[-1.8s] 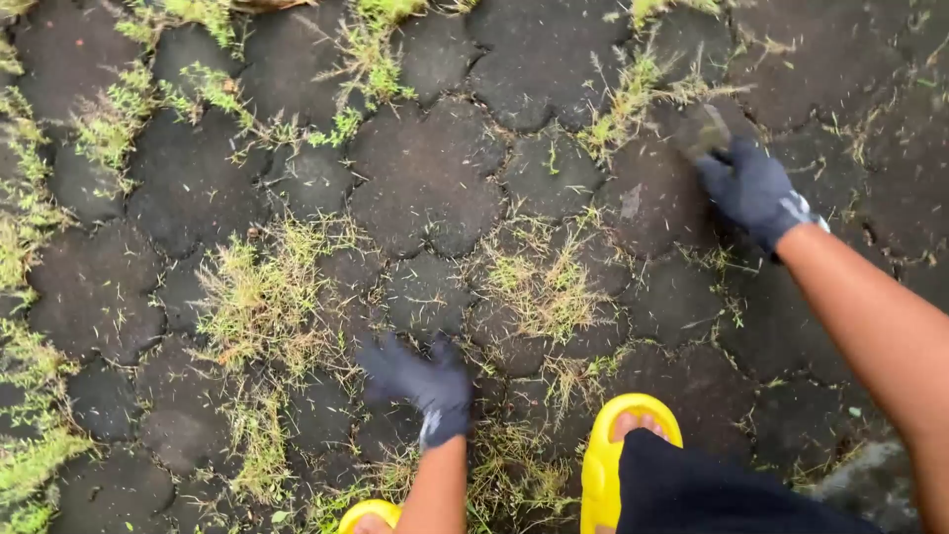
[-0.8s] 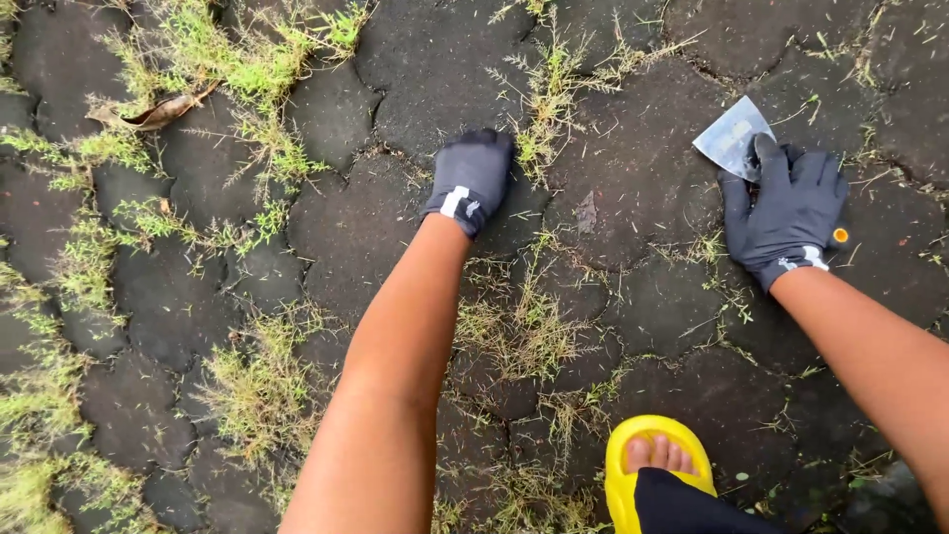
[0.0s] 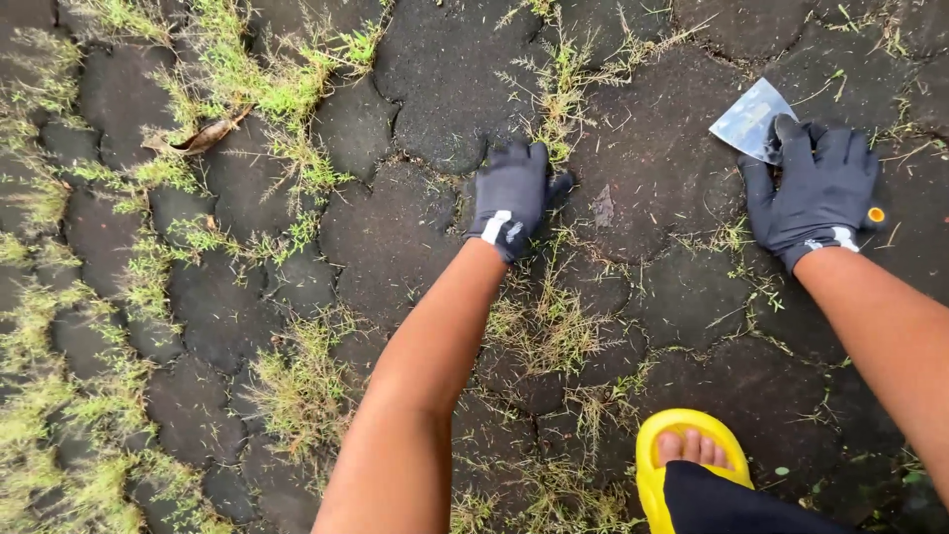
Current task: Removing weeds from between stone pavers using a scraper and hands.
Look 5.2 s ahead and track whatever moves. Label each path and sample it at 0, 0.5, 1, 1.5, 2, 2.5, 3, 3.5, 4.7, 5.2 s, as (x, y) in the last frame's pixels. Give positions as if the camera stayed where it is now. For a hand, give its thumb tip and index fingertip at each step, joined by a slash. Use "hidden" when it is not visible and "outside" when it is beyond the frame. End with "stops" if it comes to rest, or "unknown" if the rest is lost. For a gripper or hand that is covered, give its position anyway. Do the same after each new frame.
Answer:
left hand: (554, 185)/(532, 163) (522, 138)/(517, 148) (581, 169)/(514, 148) (526, 149)/(535, 137) (479, 115)/(482, 149) (548, 156)/(514, 147) (533, 154)/(535, 155) (536, 152)/(544, 139) (489, 107)/(490, 90) (529, 156)/(510, 145)

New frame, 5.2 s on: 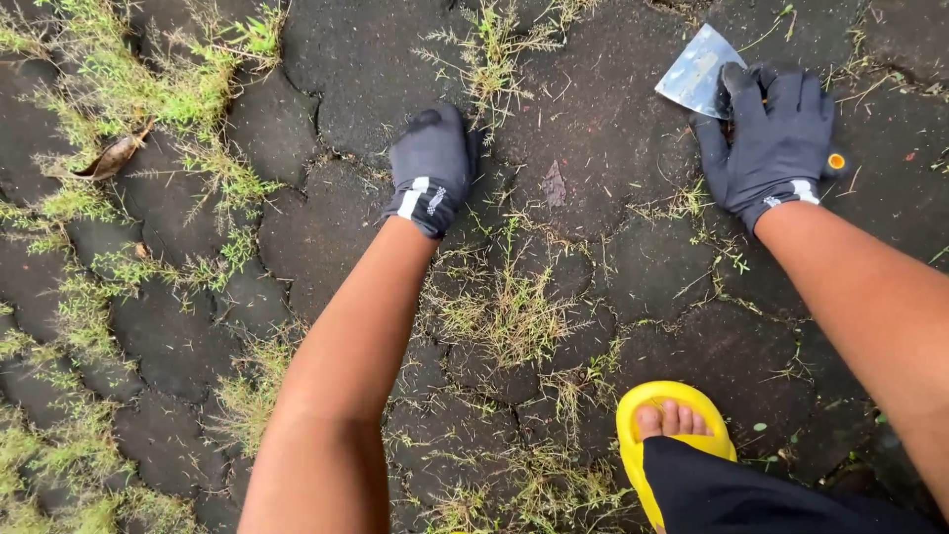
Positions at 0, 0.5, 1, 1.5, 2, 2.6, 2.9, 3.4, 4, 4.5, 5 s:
metal scraper with black and yellow handle: (718, 86) (721, 87) (724, 87) (724, 95) (557, 157) (517, 176) (535, 130) (516, 130) (535, 109) (692, 107) (707, 111)
left hand: (469, 140)/(447, 130) (514, 235)/(513, 229) (500, 165)/(487, 157) (515, 285)/(519, 286) (496, 445)/(389, 433) (495, 446)/(389, 426) (497, 448)/(390, 426) (500, 442)/(392, 423) (497, 444)/(390, 424) (465, 229)/(424, 225) (472, 143)/(480, 142)
right hand: (704, 119)/(732, 69) (708, 119)/(734, 71) (711, 119)/(735, 68) (712, 127)/(739, 76) (566, 168)/(568, 141) (501, 181)/(518, 171) (515, 149)/(552, 120) (502, 147)/(526, 134) (520, 123)/(541, 81) (685, 135)/(712, 127) (709, 137)/(731, 138)

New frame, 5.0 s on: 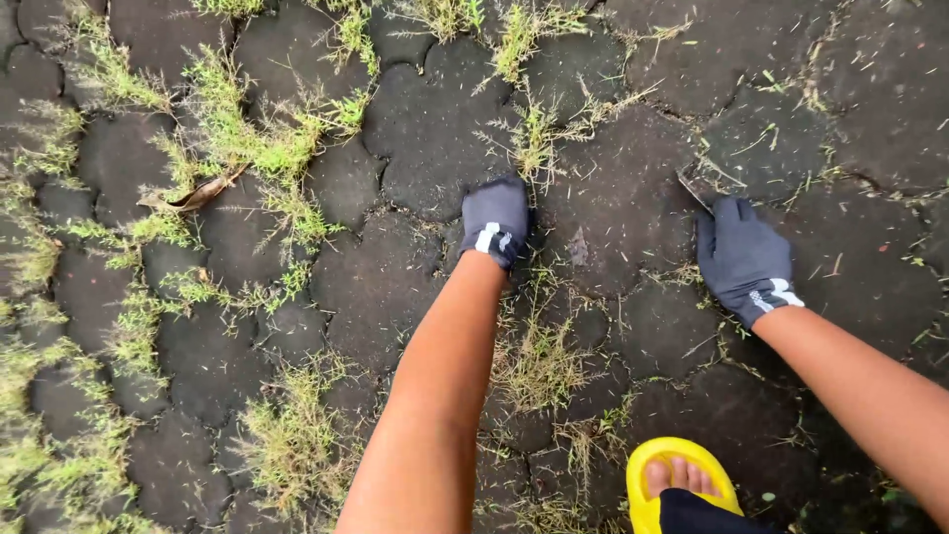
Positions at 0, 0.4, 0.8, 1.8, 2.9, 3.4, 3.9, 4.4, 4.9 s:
metal scraper with black and yellow handle: (700, 199) (700, 203) (700, 205) (701, 195) (551, 169) (551, 180) (560, 178) (548, 203) (561, 179)
left hand: (503, 208)/(509, 208) (492, 195)/(487, 199) (525, 202)/(496, 207) (543, 156)/(543, 115) (520, 142)/(514, 131) (515, 138)/(510, 127) stops
right hand: (701, 219)/(720, 222) (702, 222)/(717, 221) (700, 225)/(720, 225) (700, 212)/(716, 217) (555, 242)/(557, 211) (547, 252)/(546, 207) (599, 234)/(563, 209) (553, 245)/(558, 235) (552, 219)/(561, 209)

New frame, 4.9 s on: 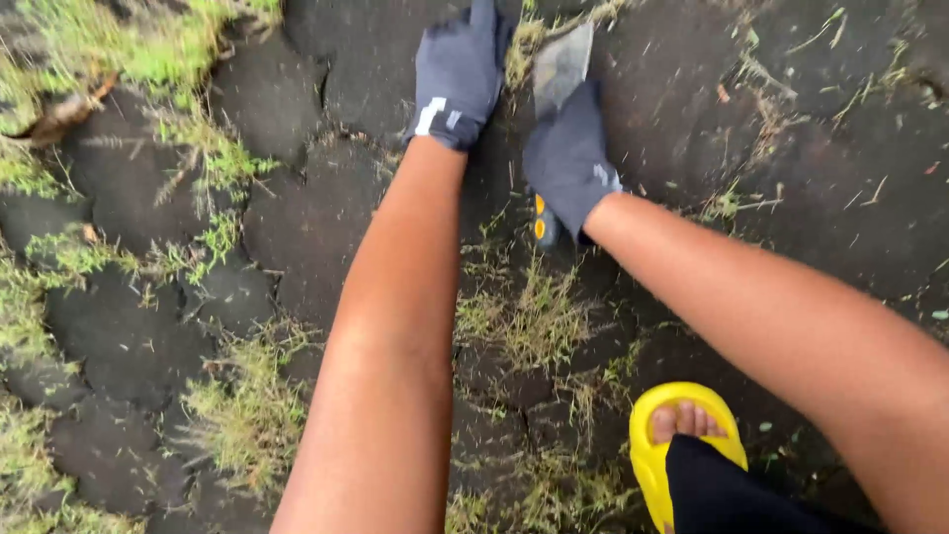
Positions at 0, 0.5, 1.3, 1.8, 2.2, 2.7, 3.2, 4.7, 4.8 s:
metal scraper with black and yellow handle: (559, 95) (537, 148) (796, 125) (797, 126) (801, 123) (799, 123) (808, 122) (810, 127) (793, 138)
green weed tuft: (520, 52) (515, 65) (538, 200) (555, 294) hidden hidden hidden hidden hidden
left hand: (496, 38)/(484, 23) (505, 47)/(483, 18) (478, 73)/(483, 64) (564, 186)/(505, 174) (571, 46)/(500, 13) (511, 42)/(521, 35) (488, 33)/(484, 17) (506, 305)/(457, 276) (495, 391)/(380, 372)
right hand: (549, 149)/(556, 135) (533, 158)/(540, 140) (797, 161)/(837, 94) (795, 163)/(829, 108) (798, 161)/(832, 103) (799, 163)/(833, 102) (801, 161)/(836, 101) (810, 167)/(832, 113) (800, 174)/(808, 125)

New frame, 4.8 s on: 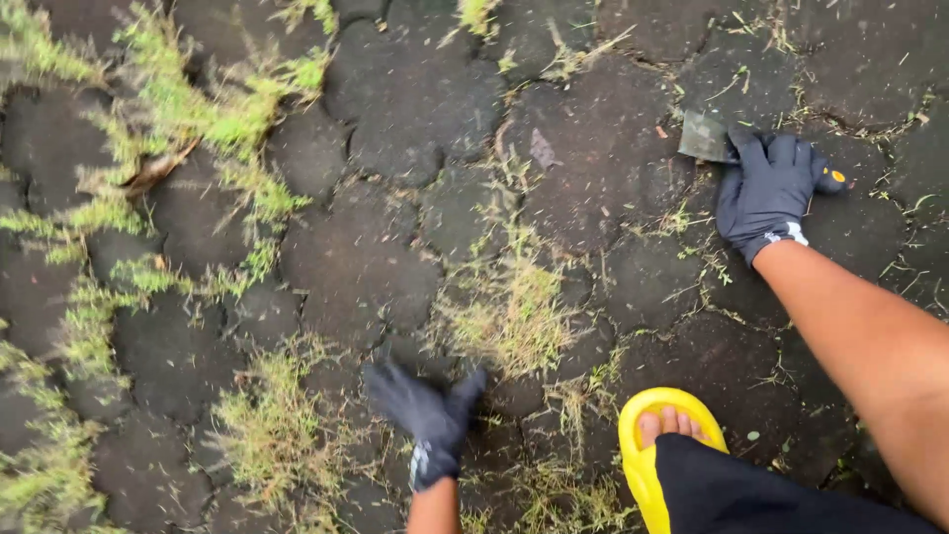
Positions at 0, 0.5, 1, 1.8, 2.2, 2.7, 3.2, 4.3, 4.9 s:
metal scraper with black and yellow handle: (725, 145) (498, 119) (480, 118) (406, 126) (491, 129) (464, 133) (542, 133) (609, 133) (609, 133)
left hand: (486, 364)/(387, 347) (491, 429)/(394, 385) (491, 431)/(395, 384) (471, 431)/(395, 381) (488, 427)/(395, 381) (486, 427)/(390, 380) (481, 432)/(394, 383) (493, 425)/(397, 380) (493, 427)/(395, 381)
right hand: (735, 174)/(735, 135) (557, 101)/(571, 90) (545, 135)/(562, 129) (472, 101)/(468, 112) (539, 111)/(551, 102) (517, 172)/(524, 156) (596, 122)/(580, 96) (498, 59)/(499, 47) (480, 184)/(526, 170)

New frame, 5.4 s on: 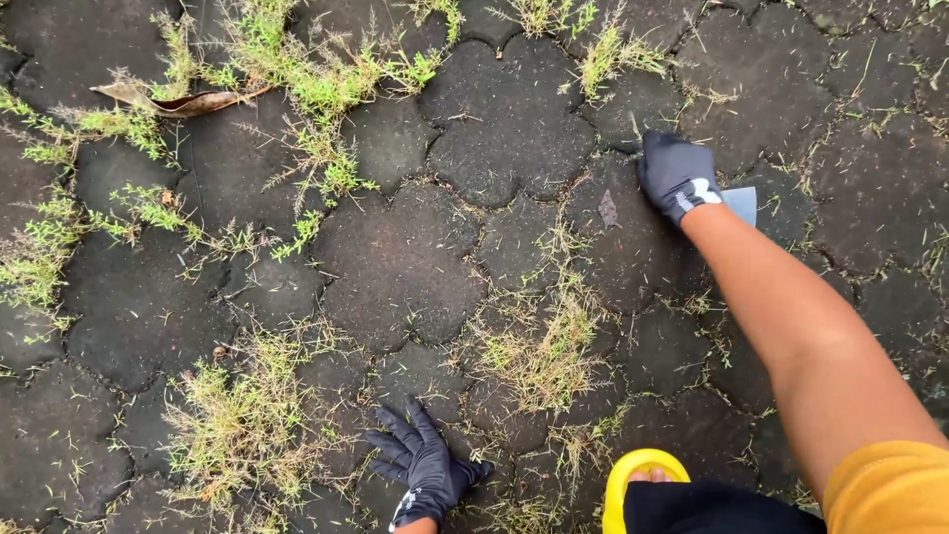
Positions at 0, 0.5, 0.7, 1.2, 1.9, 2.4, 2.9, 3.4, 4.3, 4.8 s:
left hand: (496, 466)/(405, 400) (497, 464)/(404, 401) (492, 463)/(403, 402) (490, 466)/(402, 401) (494, 465)/(403, 401) (494, 464)/(403, 400) (493, 465)/(402, 401) (501, 458)/(406, 400) (508, 360)/(407, 316) (510, 358)/(405, 312)
right hand: (647, 156)/(655, 150) (643, 222)/(625, 206) (604, 219)/(602, 190) (648, 143)/(675, 142) (633, 176)/(660, 162) (653, 142)/(662, 146) (683, 145)/(678, 145) (693, 109)/(689, 89) (568, 184)/(562, 171) (603, 80)/(601, 68)

